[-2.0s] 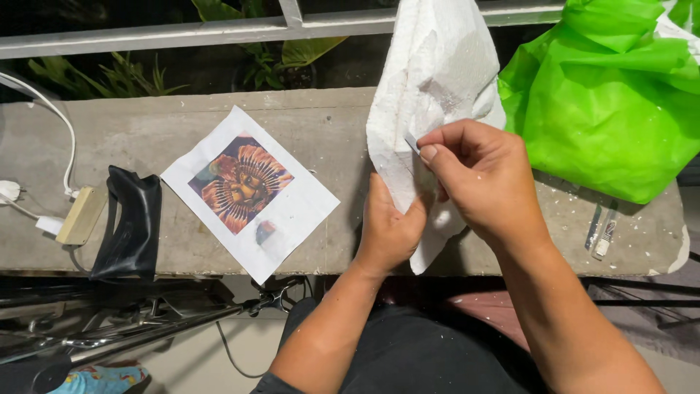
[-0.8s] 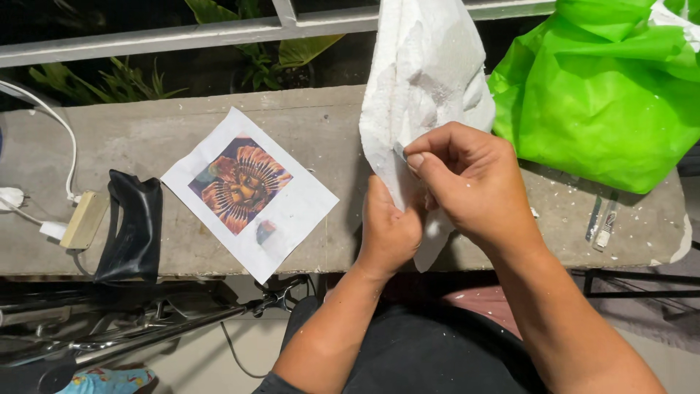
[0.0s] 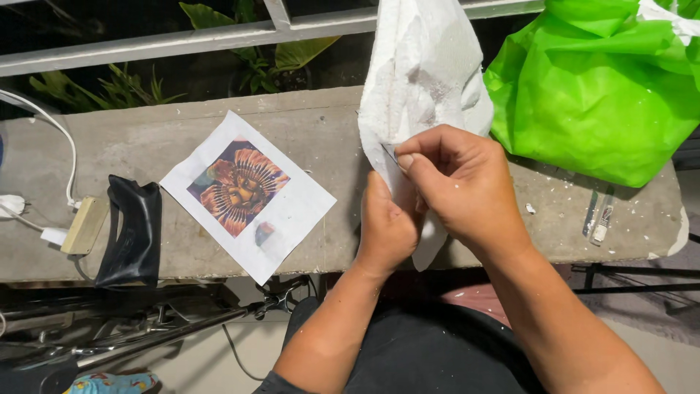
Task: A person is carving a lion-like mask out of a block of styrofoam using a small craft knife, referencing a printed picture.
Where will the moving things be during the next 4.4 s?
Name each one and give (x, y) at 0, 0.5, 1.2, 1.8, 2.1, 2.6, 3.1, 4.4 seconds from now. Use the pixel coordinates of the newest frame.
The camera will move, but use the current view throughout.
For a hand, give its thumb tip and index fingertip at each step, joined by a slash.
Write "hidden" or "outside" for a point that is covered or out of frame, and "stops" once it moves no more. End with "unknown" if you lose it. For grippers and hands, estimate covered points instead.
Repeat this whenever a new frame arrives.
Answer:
white styrofoam lion mask: (422, 101) (423, 100) (405, 134) (379, 148) (390, 141) (407, 128) (415, 126) (378, 145)
thin craft knife blade: (390, 154) (387, 151) (422, 175) (504, 196) (499, 199) stops
small styrofoam offcut: hidden hidden hidden (354, 159) (365, 162) (397, 150) (413, 154) (666, 0)
left hand: (420, 190)/(404, 188) (425, 186)/(406, 184) (398, 191)/(379, 162) (340, 203)/(327, 171) (347, 203)/(336, 169) (371, 202)/(359, 164) (381, 199)/(370, 165) (344, 199)/(331, 160)
right hand: (405, 156)/(398, 155) (402, 157)/(395, 156) (442, 185)/(436, 174) (522, 211)/(517, 210) (528, 205)/(525, 202) (391, 164)/(406, 137) (412, 160)/(412, 147) (698, 16)/outside

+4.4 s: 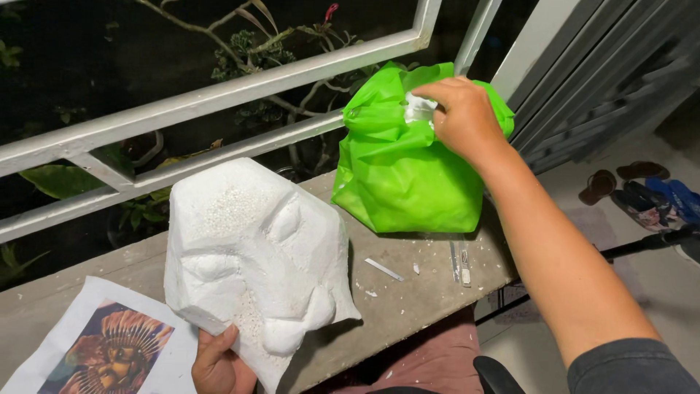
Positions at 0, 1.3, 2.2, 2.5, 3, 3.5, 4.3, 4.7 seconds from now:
white styrofoam lion mask: (257, 260) (244, 242) (266, 242) (278, 209) (276, 187) (289, 189) (285, 194) (286, 195)
left hand: (232, 330)/(214, 290) (222, 326)/(202, 281) (222, 314)/(213, 280) (177, 322)/(171, 287) (200, 338)/(206, 320) (242, 338)/(211, 304) (232, 322)/(239, 339) (233, 325)/(235, 308)
right hand: (447, 110)/(416, 88) (508, 357)/(543, 373) (336, 256)/(332, 222) (342, 240)/(342, 205) (341, 223)/(343, 192) (352, 224)/(354, 195) (346, 241)/(347, 198) (347, 241)/(347, 198)

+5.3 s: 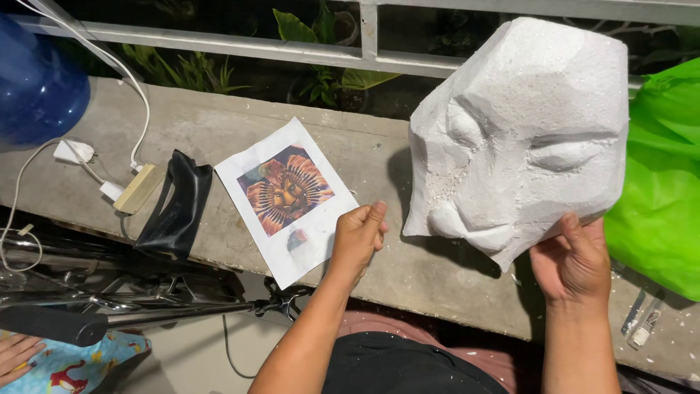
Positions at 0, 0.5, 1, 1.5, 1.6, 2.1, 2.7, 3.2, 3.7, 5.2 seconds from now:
white styrofoam lion mask: (516, 142) (517, 141) (520, 144) (522, 125) (506, 130) (467, 145) (442, 150) (441, 151) (445, 145) (426, 166)
thin craft knife blade: hidden hidden hidden hidden hidden hidden (545, 261) (539, 261) (555, 246) (552, 204)
left hand: (382, 202)/(384, 231) (381, 209)/(392, 202) (373, 203)/(377, 230) (418, 237)/(430, 257) (449, 256)/(446, 232) (452, 236)/(446, 214) (431, 228)/(432, 211) (435, 227)/(431, 208) (440, 237)/(428, 214) (432, 232)/(416, 208)
right hand: (564, 217)/(583, 177) (565, 215)/(581, 175) (567, 219)/(585, 183) (573, 200)/(587, 176) (567, 198)/(580, 172) (526, 232)/(541, 200) (553, 279)/(560, 275) (550, 277)/(557, 278) (546, 252)/(545, 246) (545, 223)/(545, 217)

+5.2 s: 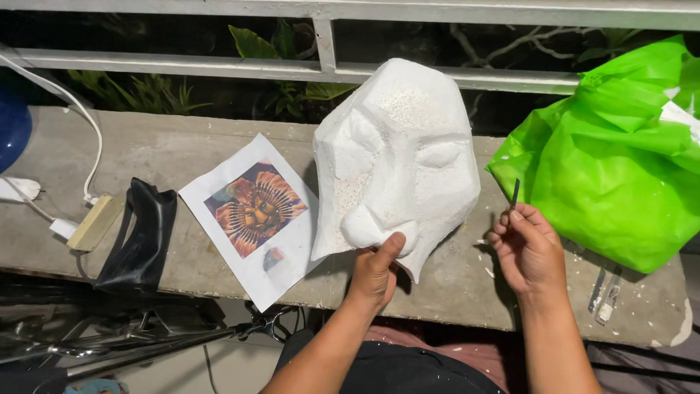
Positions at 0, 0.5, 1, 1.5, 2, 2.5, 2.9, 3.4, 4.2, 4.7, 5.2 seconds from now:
white styrofoam lion mask: (394, 170) (396, 172) (408, 172) (395, 167) (398, 169) (400, 166) (400, 167) (415, 169) (407, 164) (398, 161) (400, 158)
thin craft knife blade: (515, 195) (533, 219) (525, 206) (508, 191) (522, 153) hidden hidden hidden (528, 179) (525, 178) (521, 177)
left hand: (406, 234)/(389, 211) (407, 242)/(391, 220) (419, 248)/(402, 218) (412, 251)/(401, 215) (407, 248)/(407, 218) (406, 250)/(409, 219) (407, 250)/(409, 218) (410, 253)/(420, 229) (412, 254)/(410, 220) (399, 241)/(409, 209) (397, 230)/(403, 203)
right hand: (511, 214)/(510, 207) (535, 236)/(539, 230) (523, 219)/(526, 213) (508, 205)/(511, 197) (508, 176)/(517, 167) (523, 172)/(532, 168) (540, 186)/(546, 174) (544, 163)/(552, 163) (515, 195)/(521, 189) stops

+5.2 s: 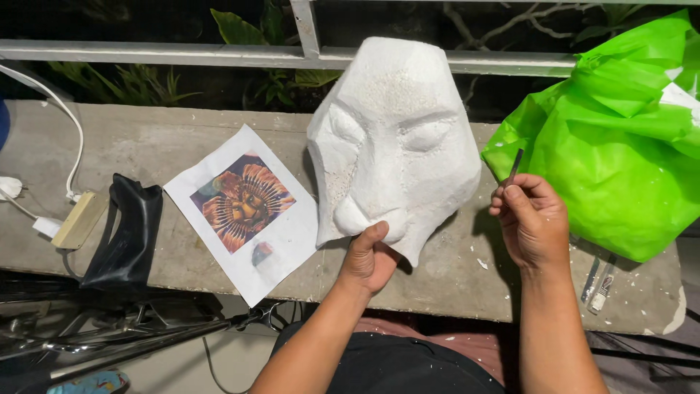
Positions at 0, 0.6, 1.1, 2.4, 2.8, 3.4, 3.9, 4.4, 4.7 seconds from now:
white styrofoam lion mask: (389, 149) (444, 162) (448, 160) (428, 159) (425, 158) (433, 161) (419, 161) (430, 163) (413, 166)
thin craft knife blade: (515, 167) (557, 206) (529, 203) (514, 199) (508, 181) (513, 191) (498, 191) (501, 197) (512, 196)
left hand: (387, 225)/(394, 195) (389, 228)/(407, 206) (383, 220)/(402, 200) (388, 211)/(400, 191) (389, 208)/(401, 188) (397, 214)/(402, 196) (386, 205)/(389, 188) (394, 208)/(396, 194) (380, 214)/(388, 203)
right hand: (510, 186)/(511, 180) (542, 217)/(538, 208) (523, 214)/(519, 213) (514, 216)/(518, 208) (516, 208)/(521, 198) (522, 212)/(525, 202) (507, 218)/(510, 208) (512, 222)/(515, 214) (524, 221)/(526, 204)

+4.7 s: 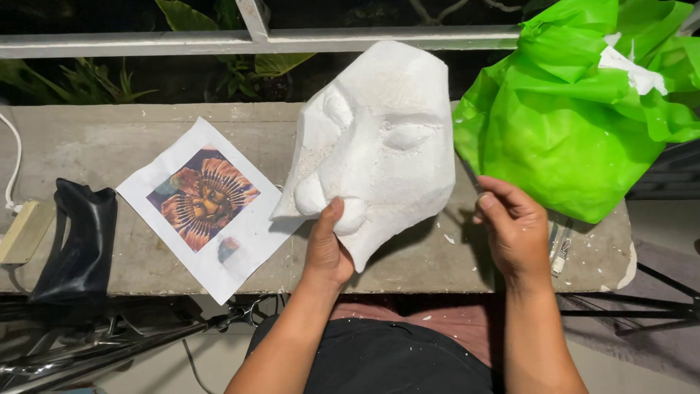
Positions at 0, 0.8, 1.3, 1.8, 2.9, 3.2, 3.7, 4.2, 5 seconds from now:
white styrofoam lion mask: (372, 151) (381, 175) (379, 168) (369, 159) (383, 151) (377, 149) (375, 158) (380, 164) (374, 156)
thin craft knife blade: (470, 174) (471, 175) (491, 174) (458, 170) (460, 142) (453, 149) (444, 178) (446, 187) (430, 199)
left hand: (341, 202)/(351, 190) (395, 242)/(393, 227) (359, 221)/(366, 203) (359, 210)/(368, 193) (345, 190)/(354, 174) (337, 186)/(343, 172) (333, 191)/(338, 180) (347, 205)/(352, 193) (321, 198)/(333, 184)
right hand: (482, 198)/(484, 181) (467, 191)/(464, 190) (482, 191)/(478, 188) (461, 190)/(464, 181) (472, 170)/(472, 161) (460, 181)/(464, 173) (454, 214)/(456, 204) (457, 217)/(460, 208) (450, 221)/(454, 216)

